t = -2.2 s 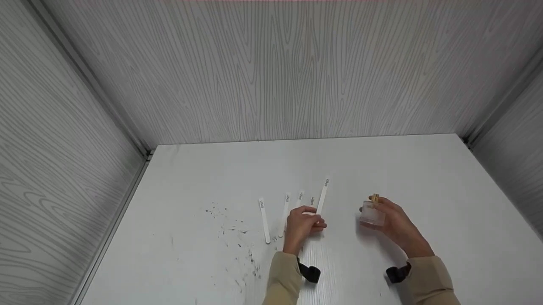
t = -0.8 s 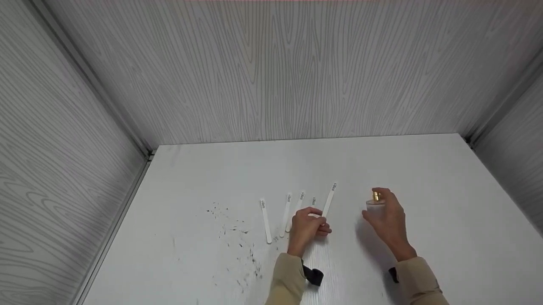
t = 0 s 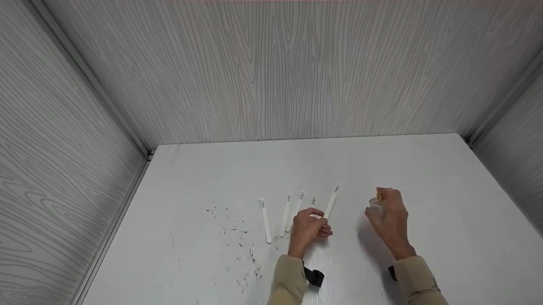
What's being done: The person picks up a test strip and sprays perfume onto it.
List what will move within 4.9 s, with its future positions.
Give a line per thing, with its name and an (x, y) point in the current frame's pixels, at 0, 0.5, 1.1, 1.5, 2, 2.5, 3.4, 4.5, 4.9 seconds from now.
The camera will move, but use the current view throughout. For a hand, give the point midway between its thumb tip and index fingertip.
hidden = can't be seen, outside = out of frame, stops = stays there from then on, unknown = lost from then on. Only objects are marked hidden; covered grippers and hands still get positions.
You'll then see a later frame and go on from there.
white paper test strip: (331, 203) (330, 203) (335, 202) (338, 202) (338, 203) (337, 202) (337, 203) (342, 196) (346, 194)
glass perfume bottle with gold nozzle: (377, 207) (376, 206) (375, 206) (376, 206) (377, 205) (376, 205) (377, 204) (386, 205) (388, 205)
left hand: (322, 214) (322, 214) (327, 214) (330, 214) (329, 214) (329, 214) (329, 214) (333, 206) (338, 204)

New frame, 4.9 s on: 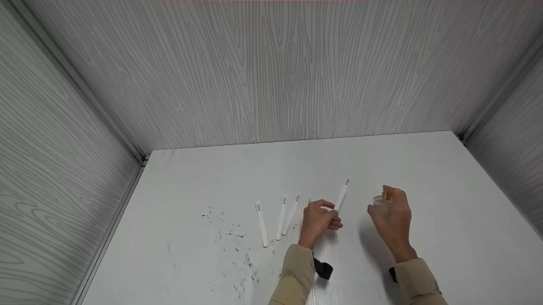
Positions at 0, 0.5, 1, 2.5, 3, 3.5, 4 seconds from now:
white paper test strip: (341, 196) (343, 193) (344, 189) (345, 182) stops
left hand: (334, 206) (336, 201) (338, 195) (339, 189) (335, 190) (331, 194) (323, 200)

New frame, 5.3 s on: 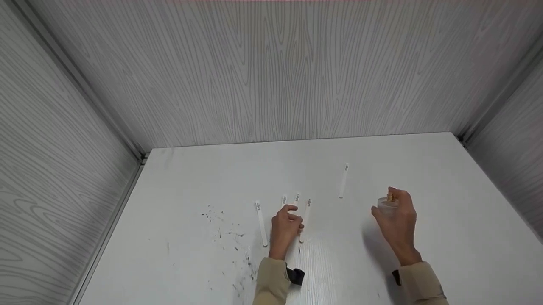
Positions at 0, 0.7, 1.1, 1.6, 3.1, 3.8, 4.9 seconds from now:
white paper test strip: (305, 220) (305, 220) (305, 220) (307, 220) (320, 217) (319, 213) (327, 214)
glass perfume bottle with gold nozzle: (387, 207) (386, 207) (386, 206) (386, 205) (385, 206) (384, 207) (375, 210)
left hand: (296, 209) (294, 214) (296, 217) (299, 221) (304, 223) (313, 218) (320, 215)
right hand: (379, 194) (378, 195) (378, 192) (378, 193) (377, 194) (376, 194) (366, 198)

